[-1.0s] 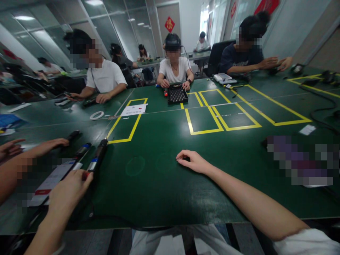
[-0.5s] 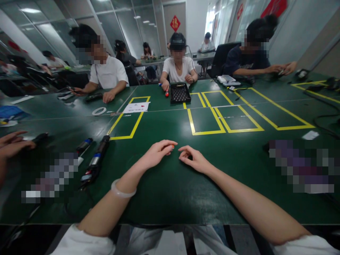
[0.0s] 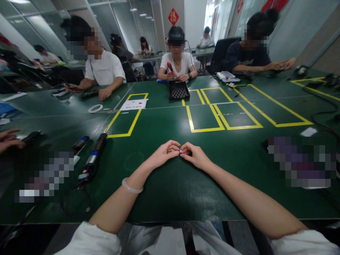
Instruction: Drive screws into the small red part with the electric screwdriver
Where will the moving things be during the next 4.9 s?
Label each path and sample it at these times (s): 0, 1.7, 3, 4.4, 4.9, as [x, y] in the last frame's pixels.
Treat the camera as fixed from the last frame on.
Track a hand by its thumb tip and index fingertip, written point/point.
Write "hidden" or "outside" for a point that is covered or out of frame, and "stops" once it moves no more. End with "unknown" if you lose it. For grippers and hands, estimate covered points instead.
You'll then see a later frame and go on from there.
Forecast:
black and blue electric screwdriver: [95, 156] [94, 155] [177, 139] [133, 145] [90, 160]
small red part: [181, 151] [179, 153] [181, 151] [127, 164] [85, 180]
left hand: [180, 152]/[181, 147] [95, 174]/[91, 165] [177, 158]/[175, 143] [130, 164]/[125, 151] [86, 181]/[84, 171]

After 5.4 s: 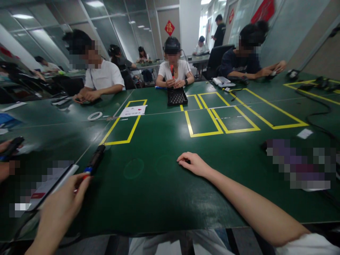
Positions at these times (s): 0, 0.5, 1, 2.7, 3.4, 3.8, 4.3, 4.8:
black and blue electric screwdriver: [91, 166] [91, 166] [91, 166] hidden [163, 146] [177, 145] [178, 145] [168, 148]
small red part: [76, 191] [137, 171] [182, 158] [179, 159] [179, 159] [181, 158] [176, 161] [163, 166]
left hand: [98, 178]/[98, 174] [179, 158]/[181, 151] [179, 159]/[180, 154] unknown
right hand: [181, 163]/[178, 164] [181, 163]/[178, 156] [181, 160]/[182, 158] [181, 161]/[181, 158] [181, 160]/[181, 158] [182, 161]/[182, 159] [181, 161]/[180, 161] [181, 163]/[178, 163]

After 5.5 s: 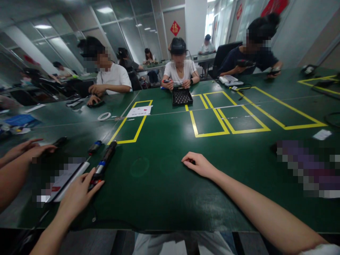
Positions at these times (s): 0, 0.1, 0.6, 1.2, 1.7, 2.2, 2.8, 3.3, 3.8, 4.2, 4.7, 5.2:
black and blue electric screwdriver: [103, 164] [102, 164] [96, 164] [96, 164] [96, 164] [96, 164] [96, 164] [94, 167] [109, 162] [159, 147] [178, 144] [179, 142]
small red part: [97, 182] [97, 180] [101, 169] [184, 155] [185, 156] [185, 156] [184, 158] [183, 160] [182, 161] [184, 158] stops
right hand: [185, 163]/[183, 164] [185, 163]/[183, 164] [185, 163]/[183, 164] [186, 161]/[184, 155] [186, 160]/[185, 156] [185, 159]/[186, 155] [185, 160]/[185, 158] [184, 162]/[183, 159] [184, 163]/[183, 160] [185, 160]/[184, 157] [186, 158]/[186, 156] [186, 158]/[183, 154]

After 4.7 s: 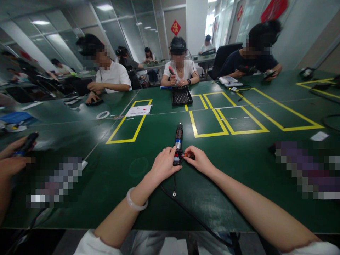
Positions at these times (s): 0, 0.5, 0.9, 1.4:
black and blue electric screwdriver: [178, 144] [179, 143] [175, 146] [129, 158]
small red part: [184, 156] [182, 157] [173, 163] [123, 176]
left hand: [180, 167]/[178, 149] [184, 159]/[178, 147] [176, 163]/[174, 147] [127, 175]/[125, 161]
right hand: [185, 158]/[185, 156] [185, 158]/[182, 155] [183, 164]/[179, 160] [184, 163]/[181, 164]

